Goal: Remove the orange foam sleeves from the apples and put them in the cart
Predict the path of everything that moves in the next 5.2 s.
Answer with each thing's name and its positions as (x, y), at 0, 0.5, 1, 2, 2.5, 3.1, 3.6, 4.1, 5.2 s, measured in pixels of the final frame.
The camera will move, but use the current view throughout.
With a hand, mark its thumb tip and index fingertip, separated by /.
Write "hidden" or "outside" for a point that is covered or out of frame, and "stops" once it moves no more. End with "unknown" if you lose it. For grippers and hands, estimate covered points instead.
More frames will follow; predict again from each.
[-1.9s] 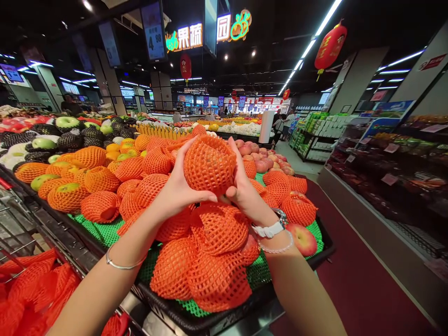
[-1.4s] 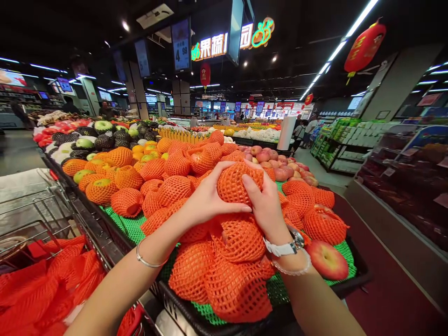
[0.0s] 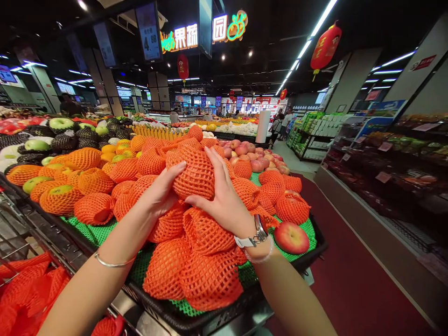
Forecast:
fruit wrapped in orange foam net: (191, 173) (222, 161) (275, 246) (270, 245) stops
orange foam net sleeve: hidden hidden hidden hidden outside (59, 245) (202, 148) (188, 167) (197, 170)
left hand: (189, 160)/(197, 160) (157, 151)/(203, 149) (184, 163)/(204, 165) (43, 308)/(38, 318) outside (13, 232)/(33, 224) (182, 137)/(183, 136) (183, 161)/(181, 157) (193, 182)/(200, 173)
right hand: (184, 196)/(205, 147) (213, 182)/(234, 142) (268, 262)/(281, 230) unknown

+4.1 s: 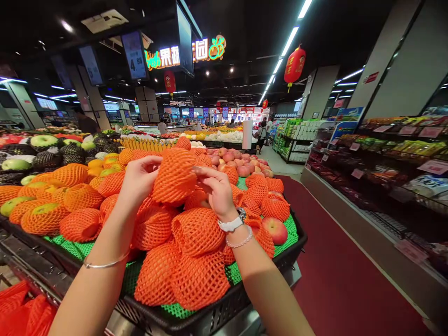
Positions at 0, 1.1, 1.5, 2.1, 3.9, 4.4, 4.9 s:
orange foam net sleeve: (175, 176) (183, 179) (173, 178) (159, 177) hidden (176, 175) (182, 175)
red apple: hidden hidden hidden (194, 177) (220, 144) (207, 168) (191, 175)
left hand: (171, 172)/(169, 168) (179, 189)/(186, 181) (181, 199)/(187, 184) (173, 198)/(168, 176) unknown
right hand: (201, 179)/(191, 177) (187, 185)/(189, 166) (193, 169)/(184, 168) (188, 180)/(190, 181) (232, 137)/(213, 140) (217, 153)/(205, 152) (199, 163)/(189, 157)

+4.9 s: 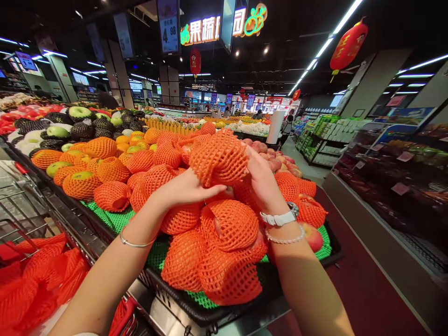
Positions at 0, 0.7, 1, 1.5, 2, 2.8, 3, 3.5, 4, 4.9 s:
orange foam net sleeve: (218, 161) (223, 149) (220, 155) (214, 161) (211, 154) (212, 150) (223, 153) (216, 153) (217, 157) (210, 154)
red apple: (230, 161) (225, 152) (223, 154) (214, 161) (213, 154) (213, 151) (223, 154) (218, 153) (217, 157) (210, 156)
left hand: (222, 184)/(225, 168) (208, 168)/(211, 167) (214, 169)/(216, 160) (225, 171)/(220, 156) (217, 155)/(205, 148) (221, 163)/(202, 142) (222, 175)/(217, 168) (198, 163)/(182, 111) (231, 185)/(207, 125) (219, 161)/(206, 140)
right hand: (244, 148)/(228, 141) (241, 153)/(249, 140) (239, 153)/(251, 151) (236, 158)/(244, 158) (223, 164)/(241, 151) (232, 156)/(212, 154) (235, 152)/(223, 145) (213, 173)/(232, 141) (233, 165)/(221, 144) (236, 164)/(248, 125)

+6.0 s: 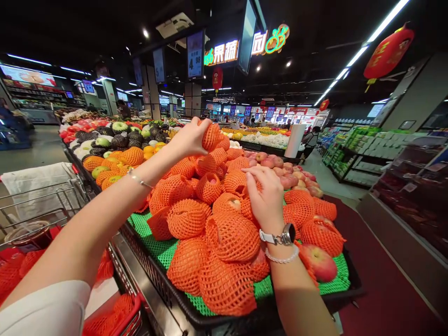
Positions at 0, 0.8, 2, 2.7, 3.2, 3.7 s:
orange foam net sleeve: (211, 137) (212, 160) hidden hidden hidden hidden
red apple: (211, 137) (212, 160) hidden hidden hidden hidden
orange foam net sleeve: hidden hidden (73, 269) (80, 249) (151, 168) (229, 152)
left hand: (206, 156)/(212, 127) (196, 189)/(208, 161) (90, 279)/(88, 273) (83, 241)/(78, 246) (130, 162)/(132, 166) (215, 143)/(208, 143)
right hand: (249, 174)/(240, 172) (239, 179)/(233, 181) (235, 189)/(234, 184) (235, 187)/(232, 186) (231, 187)/(225, 184) (241, 178)/(246, 165)

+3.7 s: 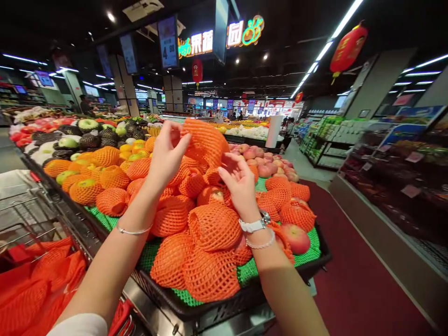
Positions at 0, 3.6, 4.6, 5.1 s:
orange foam net sleeve: (204, 144) (190, 158) (203, 175) (201, 175)
red apple: hidden (241, 144) (228, 160) (214, 168)
left hand: (189, 135)/(183, 136) (198, 157)/(203, 151) (203, 183)/(209, 178) (204, 188)/(204, 180)
right hand: (218, 169)/(223, 156) (239, 143)/(237, 141) (230, 157)/(231, 148) (221, 165)/(217, 151)

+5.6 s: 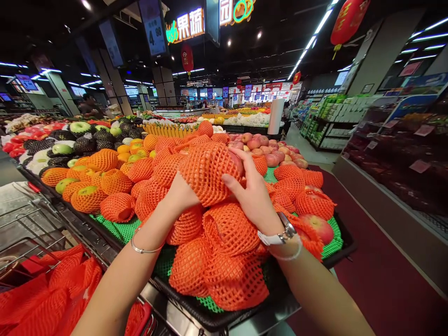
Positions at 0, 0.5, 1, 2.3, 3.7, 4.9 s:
orange foam net sleeve: (209, 173) (216, 176) (224, 175) (214, 167) (224, 160) (218, 176)
red apple: (223, 168) (220, 174) (226, 175) (216, 166) (225, 161) (218, 176)
left hand: (219, 183)/(214, 176) (222, 183)/(218, 182) (229, 186)/(223, 180) (225, 177)/(215, 168) (219, 184)/(210, 189) (194, 150)/(210, 143)
right hand: (226, 172)/(227, 149) (236, 162)/(241, 168) (250, 156)/(251, 159) (243, 158)/(248, 164) (234, 163)/(228, 147) (228, 181)/(219, 156)

